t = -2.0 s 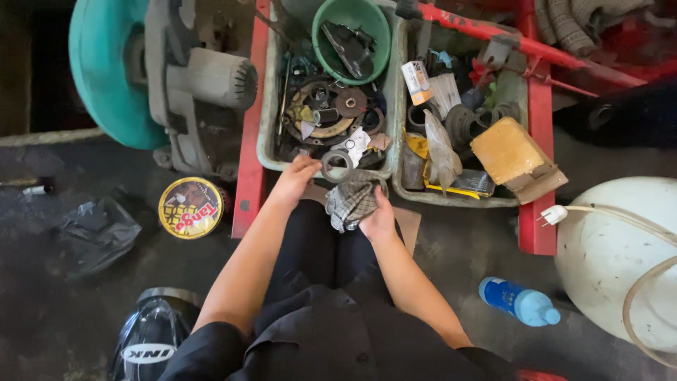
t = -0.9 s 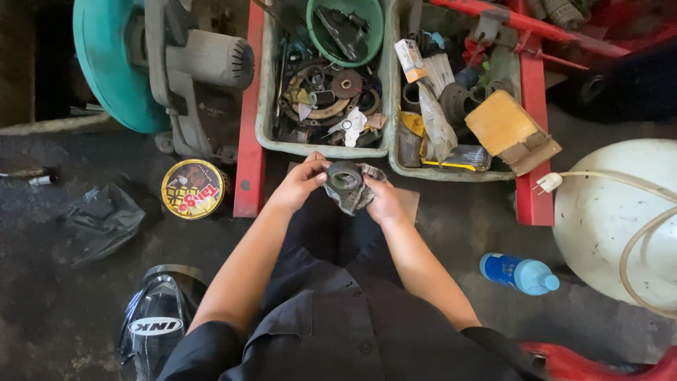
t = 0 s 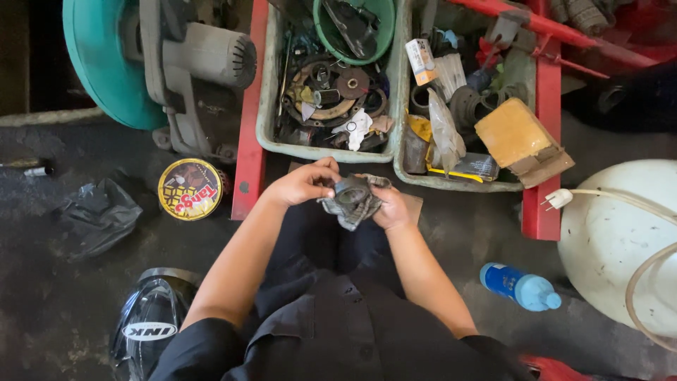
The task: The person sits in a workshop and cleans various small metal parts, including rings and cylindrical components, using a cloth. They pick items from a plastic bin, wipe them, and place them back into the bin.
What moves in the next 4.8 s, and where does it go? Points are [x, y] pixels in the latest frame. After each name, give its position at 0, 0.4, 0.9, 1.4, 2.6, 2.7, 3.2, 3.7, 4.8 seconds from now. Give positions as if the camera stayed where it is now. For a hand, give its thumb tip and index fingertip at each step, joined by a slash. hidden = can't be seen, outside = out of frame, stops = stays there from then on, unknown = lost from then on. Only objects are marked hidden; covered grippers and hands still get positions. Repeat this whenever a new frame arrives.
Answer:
dark metal ring: [352, 192] [331, 154] hidden hidden hidden hidden hidden hidden hidden
gray plaid cloth: [353, 207] [355, 196] [354, 194] [352, 188] [359, 190] [360, 188] [378, 146] [384, 86] [409, 35]
left hand: [331, 200]/[340, 188] [329, 169]/[329, 159] [322, 139]/[327, 137] [335, 151]/[341, 143] [261, 180]/[294, 160] [257, 176]/[290, 155] [247, 126]/[284, 103] [245, 33]/[297, 8] outside
right hand: [374, 185]/[358, 176] [382, 183]/[368, 175] [380, 185]/[370, 177] [377, 179]/[364, 172] [390, 185]/[375, 172] [392, 183]/[377, 169] [413, 144]/[397, 130] [429, 82]/[410, 68] [467, 21]/[437, 4]

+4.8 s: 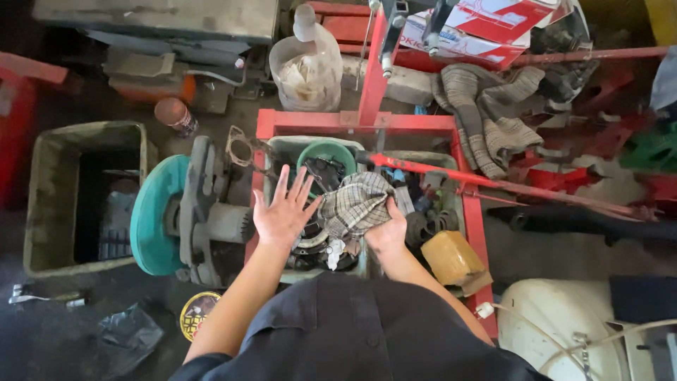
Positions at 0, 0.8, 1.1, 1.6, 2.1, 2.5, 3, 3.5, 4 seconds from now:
gray plaid cloth: [355, 204] [388, 280] [407, 325] [393, 285] [386, 280] [394, 288] outside outside hidden
left hand: [252, 189]/[286, 166] [266, 309]/[296, 279] [251, 360]/[276, 319] [297, 311]/[299, 283] [326, 279]/[315, 249] [341, 307]/[324, 271] outside outside unknown
right hand: [390, 196]/[371, 187] [421, 278]/[404, 265] [447, 325]/[426, 309] [418, 280]/[415, 286] [390, 267]/[389, 254] [403, 290]/[401, 273] outside outside unknown

